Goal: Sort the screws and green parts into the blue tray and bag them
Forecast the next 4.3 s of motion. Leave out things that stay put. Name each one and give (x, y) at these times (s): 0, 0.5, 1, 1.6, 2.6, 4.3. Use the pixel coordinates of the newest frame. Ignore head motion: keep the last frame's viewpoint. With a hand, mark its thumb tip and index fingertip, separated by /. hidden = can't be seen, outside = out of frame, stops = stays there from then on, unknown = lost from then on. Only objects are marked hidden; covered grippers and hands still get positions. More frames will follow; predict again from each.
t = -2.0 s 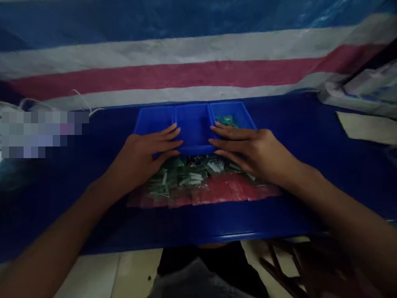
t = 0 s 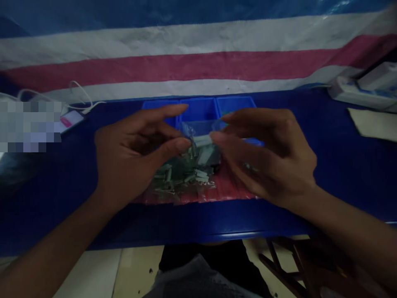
clear bag of pale green anchors and screws: (202, 146) (253, 101) hidden hidden hidden hidden
clear bag of pale green anchors and screws: (198, 178) (198, 178) (198, 178) (230, 134) (231, 138) (235, 121)
left hand: (195, 137)/(189, 112) (178, 123)/(183, 115) (178, 126)/(186, 118) (198, 144)/(213, 135) (198, 146)/(214, 128) unknown
right hand: (222, 148)/(205, 138) (254, 107)/(252, 90) (231, 138)/(226, 133) (231, 146)/(242, 130) (234, 143)/(238, 103) (231, 128)/(224, 126)

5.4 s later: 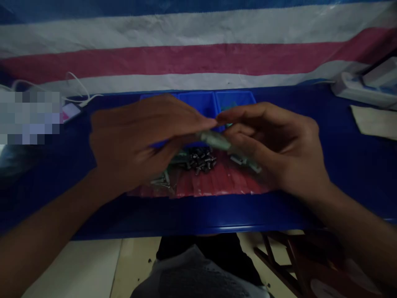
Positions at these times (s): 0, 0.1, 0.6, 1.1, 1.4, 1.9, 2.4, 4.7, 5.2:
clear bag of pale green anchors and screws: (215, 139) (217, 118) (225, 123) (205, 129) (228, 119) (232, 114) hidden hidden hidden
greenish bag of anchors and screws: (179, 160) (179, 160) (179, 160) (179, 160) (179, 160) (179, 160) (179, 160) (203, 150) (239, 117)
left hand: (210, 127)/(203, 118) (206, 131)/(208, 112) (190, 145)/(216, 112) (189, 138)/(187, 149) (191, 135)/(194, 116) (159, 112)/(169, 107) (158, 107)/(168, 104) (190, 134)/(191, 148) (172, 115)/(184, 139)
right hand: (223, 141)/(220, 111) (224, 146)/(217, 111) (226, 137)/(231, 101) (211, 150)/(217, 118) (234, 119)/(227, 110) (230, 95)/(228, 95) (207, 154)/(202, 148) (218, 138)/(202, 110) (244, 113)/(231, 111)

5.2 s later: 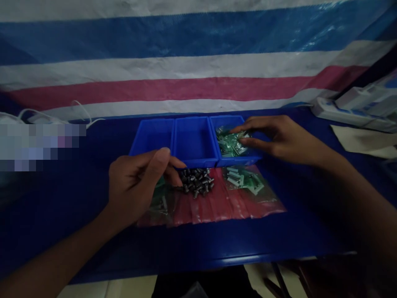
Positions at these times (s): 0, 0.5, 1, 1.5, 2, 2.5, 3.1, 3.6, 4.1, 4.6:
clear bag of pale green anchors and screws: (238, 178) (238, 178) (238, 178) (224, 178) (208, 162) (207, 185) (204, 172) (207, 165) (203, 173) (239, 120)
left hand: (174, 149)/(185, 169) (180, 156)/(186, 153) (184, 167)/(191, 163) (184, 166)/(191, 162) (201, 178)/(207, 150) unknown
right hand: (239, 139)/(227, 137) (226, 163)/(224, 160) (241, 191)/(228, 187) (236, 176)/(223, 198) (217, 163)/(219, 154) (217, 179)/(199, 177) (218, 173)/(213, 178) (226, 175)/(213, 169) (218, 172)/(212, 164) (248, 125)/(249, 127)

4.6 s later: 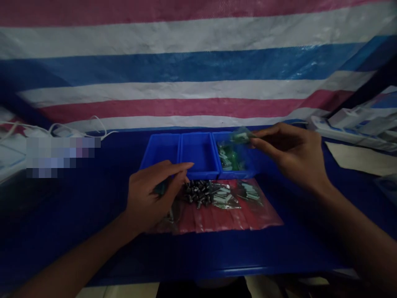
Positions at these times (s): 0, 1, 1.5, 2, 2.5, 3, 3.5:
clear bag of pale green anchors and screws: (239, 137) (227, 151) hidden hidden hidden hidden hidden
clear bag of pale green anchors and screws: (224, 196) (224, 196) (224, 202) (209, 203) (208, 194) (212, 200) (237, 143)
left hand: (185, 171)/(198, 167) (183, 174)/(198, 171) (184, 171)/(200, 169) (200, 200)/(209, 188) (195, 175)/(203, 158) (199, 191)/(215, 182) (188, 171)/(196, 157)
right hand: (247, 142)/(248, 144) (229, 168)/(228, 166) (226, 202)/(215, 195) (215, 220)/(211, 193) (221, 186)/(213, 187) (222, 186)/(218, 191) (240, 146)/(245, 126)

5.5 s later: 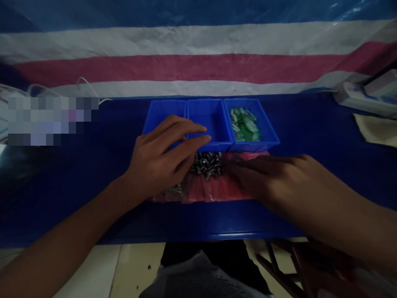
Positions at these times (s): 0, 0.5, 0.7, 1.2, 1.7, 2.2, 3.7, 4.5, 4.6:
clear bag of pale green anchors and screws: hidden (221, 139) (216, 143) (226, 146) (224, 136) (242, 123) hidden hidden hidden
clear bag of pale green anchors and screws: (174, 190) (174, 190) (174, 190) (174, 190) (174, 190) (174, 190) (207, 157) (221, 154) (219, 153)
green-tinted bag of anchors and screws: hidden hidden hidden hidden hidden hidden (200, 155) (193, 162) (193, 162)
left hand: (196, 146)/(214, 146) (195, 155)/(222, 138) (199, 149)/(207, 134) (202, 142)/(216, 133) (204, 140)/(212, 138) (189, 126)/(200, 125) (189, 126)/(200, 124) (218, 154)/(211, 137) (208, 147)/(219, 133)

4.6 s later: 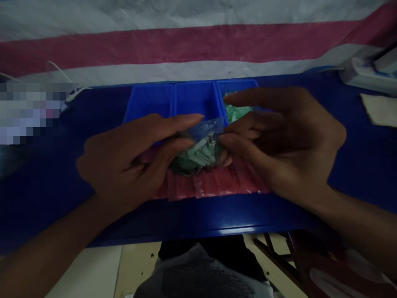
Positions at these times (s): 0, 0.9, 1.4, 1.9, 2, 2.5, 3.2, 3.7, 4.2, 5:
clear bag of pale green anchors and screws: (201, 145) (238, 85) (236, 104) (237, 105) (239, 106) (239, 106) hidden hidden hidden hidden
green-tinted bag of anchors and screws: (184, 165) (184, 165) (184, 165) (184, 165) (184, 165) (180, 169) (223, 108) (210, 114) (210, 131) (200, 118)
left hand: (190, 138)/(205, 120) (165, 117)/(186, 113) (177, 124)/(189, 123) (174, 122)/(190, 122) (172, 121)/(187, 121) (169, 118)/(188, 119) (180, 139)/(191, 134) (187, 134)/(206, 96) (175, 122)/(194, 85) (184, 125)/(183, 127)
right hand: (222, 134)/(228, 111) (240, 80)/(237, 77) (233, 108)/(222, 105) (237, 106)/(227, 108) (240, 101)/(227, 101) (197, 169)/(193, 173) (241, 104)/(226, 106) (214, 156)/(197, 108) (222, 128)/(217, 116) (214, 129)/(212, 138)

